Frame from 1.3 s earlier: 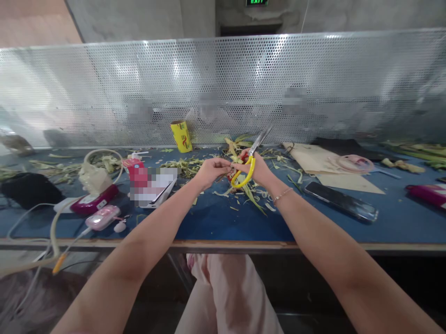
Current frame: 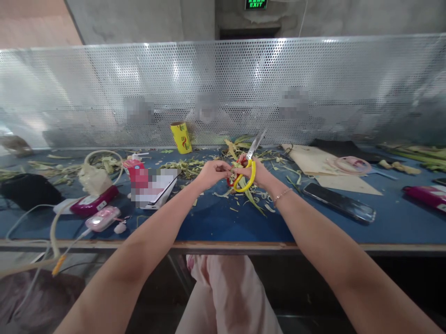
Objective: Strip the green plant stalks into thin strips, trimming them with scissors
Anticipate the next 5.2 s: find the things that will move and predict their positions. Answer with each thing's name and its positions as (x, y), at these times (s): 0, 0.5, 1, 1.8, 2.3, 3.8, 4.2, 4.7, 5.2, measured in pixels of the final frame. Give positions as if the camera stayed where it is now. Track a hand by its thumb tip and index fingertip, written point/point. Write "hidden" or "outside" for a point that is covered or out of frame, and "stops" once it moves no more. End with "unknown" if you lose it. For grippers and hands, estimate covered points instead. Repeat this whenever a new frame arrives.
small piece of green plant stalk: (231, 171) (227, 166) stops
left hand: (232, 175)/(231, 171) (231, 171)/(229, 164) (227, 177)/(229, 163) (229, 166)/(228, 166) (228, 169)/(226, 169) (223, 164)/(223, 164) (228, 165)/(225, 163) (226, 166)/(225, 165) (226, 167)/(228, 166)

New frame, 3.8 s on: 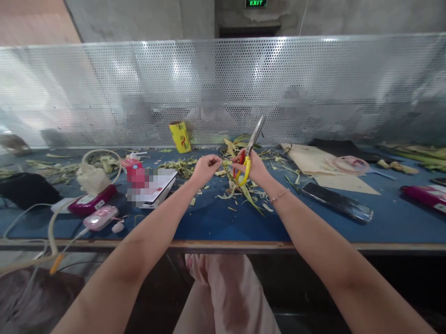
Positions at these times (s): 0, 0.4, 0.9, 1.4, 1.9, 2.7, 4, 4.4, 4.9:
scissors with yellow and red handles: (247, 155) (245, 157) (241, 158) (246, 158) (245, 156) (245, 170) (245, 184) stops
left hand: (221, 163)/(222, 164) (226, 165)/(223, 163) (225, 165)/(224, 164) (224, 167)/(226, 165) (226, 168)/(230, 168) (224, 166)/(227, 166) (225, 170)/(225, 171) (226, 171)/(227, 172) (224, 169)/(229, 170)
right hand: (230, 166)/(239, 156) (228, 167)/(237, 158) (226, 167)/(234, 159) (230, 162)/(239, 157) (230, 164)/(238, 156) (234, 171)/(241, 172) (232, 168)/(230, 170) stops

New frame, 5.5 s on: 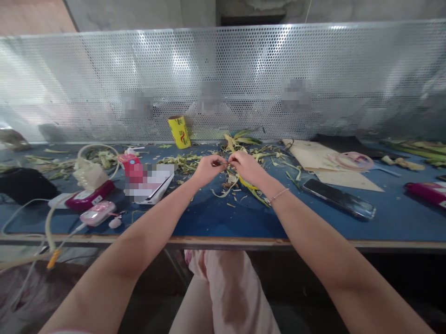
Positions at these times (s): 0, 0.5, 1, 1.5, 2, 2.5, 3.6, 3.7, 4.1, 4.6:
left hand: (227, 166)/(227, 166) (226, 162)/(222, 159) (222, 157)/(220, 156) (223, 159)/(223, 157) (223, 157)/(222, 156) (223, 159)/(222, 157) (226, 159)/(223, 159) stops
right hand: (232, 162)/(229, 165) (230, 161)/(226, 160) (228, 160)/(229, 160) (227, 158)/(230, 158) (229, 157)/(229, 156) (229, 158)/(227, 157) (228, 158)/(227, 156) (227, 160)/(226, 156) (227, 159)/(227, 159) (229, 158)/(229, 158)

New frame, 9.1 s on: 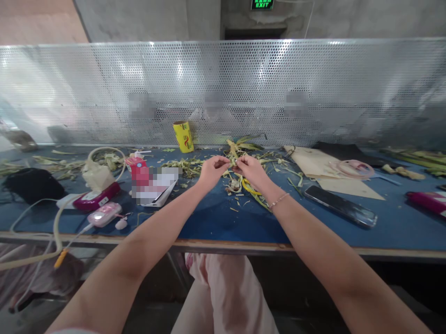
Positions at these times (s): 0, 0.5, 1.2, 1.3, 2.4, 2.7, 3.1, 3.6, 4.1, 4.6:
right hand: (234, 161)/(237, 163) (232, 162)/(237, 162) (233, 166)/(231, 160) (232, 166)/(231, 161) (230, 167)/(230, 163) (229, 168)/(231, 163) (231, 168)/(232, 162) (232, 171)/(230, 170) (231, 168)/(233, 174) (231, 169)/(237, 176)

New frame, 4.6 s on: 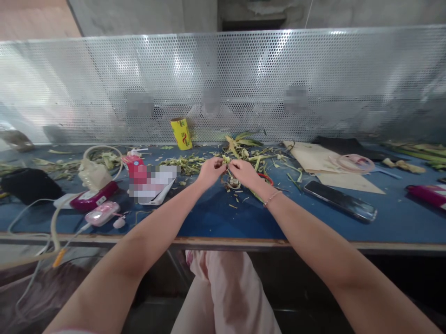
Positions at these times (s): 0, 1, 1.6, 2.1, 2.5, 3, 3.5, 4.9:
left hand: (227, 166)/(226, 164) (226, 165)/(227, 164) (232, 170)/(233, 170) (232, 173)/(233, 174) (233, 175)/(233, 175) (228, 162)/(224, 162) (224, 158)/(222, 161) (228, 170)/(227, 167)
right hand: (230, 165)/(235, 172) (233, 158)/(237, 168) (233, 159)/(233, 163) (232, 162)/(232, 166) stops

